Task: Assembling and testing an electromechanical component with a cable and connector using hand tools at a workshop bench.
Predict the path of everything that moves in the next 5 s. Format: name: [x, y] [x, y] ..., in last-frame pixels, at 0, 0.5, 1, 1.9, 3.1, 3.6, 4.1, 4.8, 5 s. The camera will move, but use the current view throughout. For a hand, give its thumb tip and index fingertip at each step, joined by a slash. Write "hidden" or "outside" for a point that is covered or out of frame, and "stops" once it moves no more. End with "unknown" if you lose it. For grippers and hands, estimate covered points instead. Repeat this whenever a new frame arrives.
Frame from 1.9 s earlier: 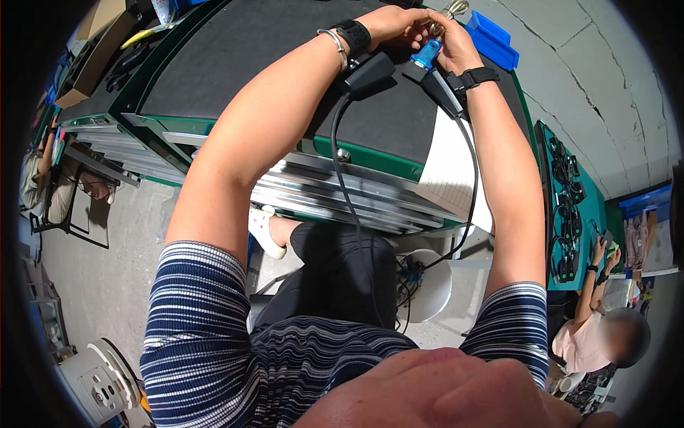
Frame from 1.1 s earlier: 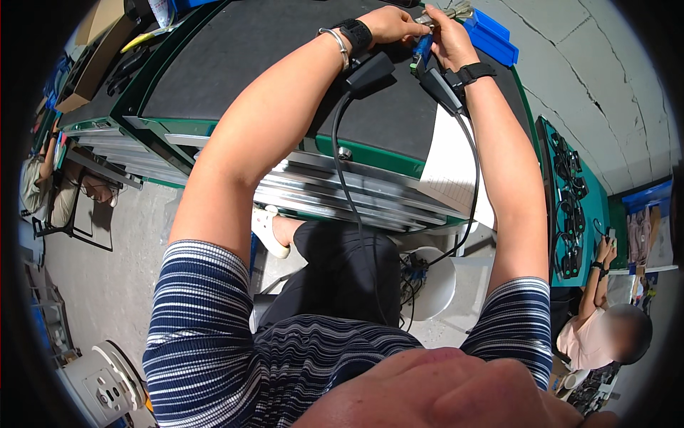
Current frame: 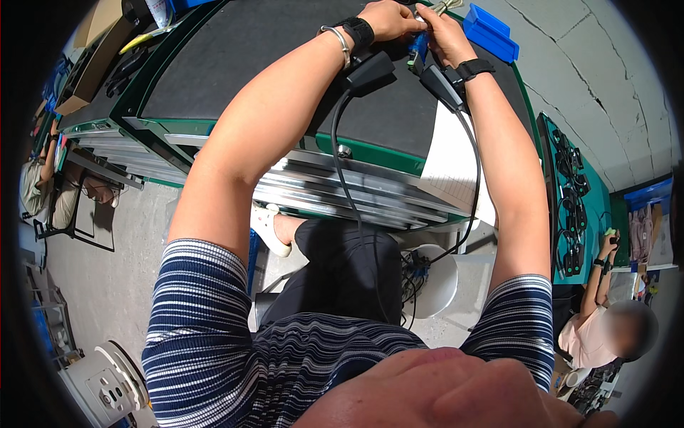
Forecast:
left hand: [425, 24]/[407, 32] [422, 30]/[408, 34] [426, 31]/[408, 35] [425, 36]/[410, 35] stops
right hand: [421, 5]/[418, 12] [413, 12]/[406, 22] stops

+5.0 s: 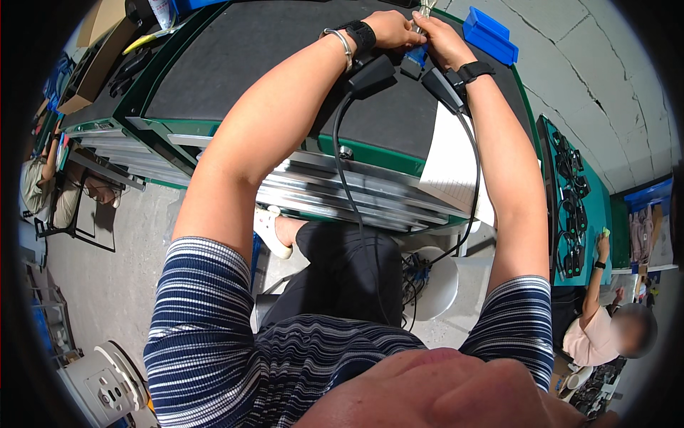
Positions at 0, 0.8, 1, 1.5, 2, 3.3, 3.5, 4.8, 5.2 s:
left hand: [425, 43]/[405, 43] [425, 42]/[407, 41] [424, 43]/[407, 41] [424, 43]/[407, 41] [425, 43]/[407, 43] [419, 41]/[403, 41] [418, 40]/[404, 41] [424, 32]/[408, 36] [420, 11]/[411, 22]

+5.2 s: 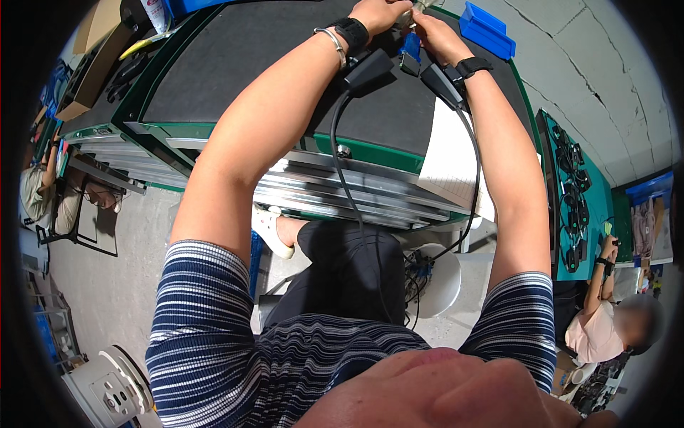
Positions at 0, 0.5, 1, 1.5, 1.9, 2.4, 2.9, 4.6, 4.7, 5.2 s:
left hand: [415, 7]/[406, 19] [405, 3]/[388, 1] [420, 17]/[408, 17] [415, 15]/[401, 8] [412, 13]/[401, 12] [413, 10]/[406, 14] [415, 11]/[408, 19] stops

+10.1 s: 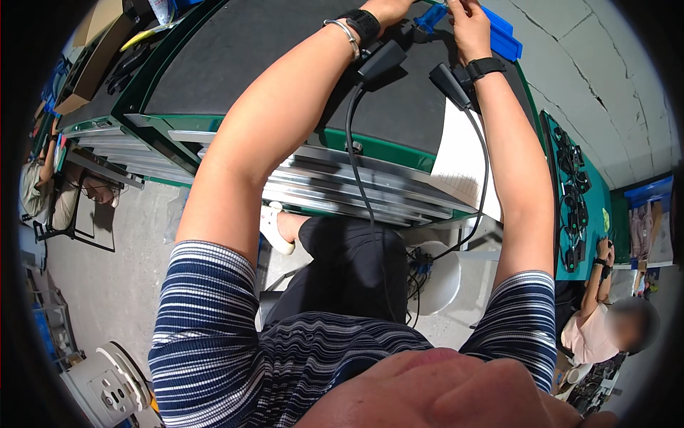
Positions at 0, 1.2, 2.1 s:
coiled cable with blue connector: [440, 11] [421, 48] [433, 38]
left hand: outside outside/[420, 11] [445, 28]/[437, 40]
right hand: outside [416, 29]/[412, 13] [442, 19]/[434, 13]

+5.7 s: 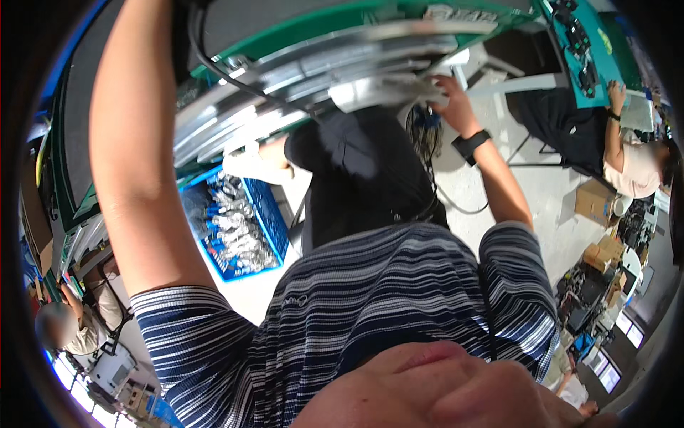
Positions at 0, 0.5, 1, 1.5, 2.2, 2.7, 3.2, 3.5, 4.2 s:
white printed paper sheet: [385, 92] [446, 80] outside outside outside stops
right hand: [431, 105]/[432, 79] [524, 93]/[525, 78] outside outside unknown

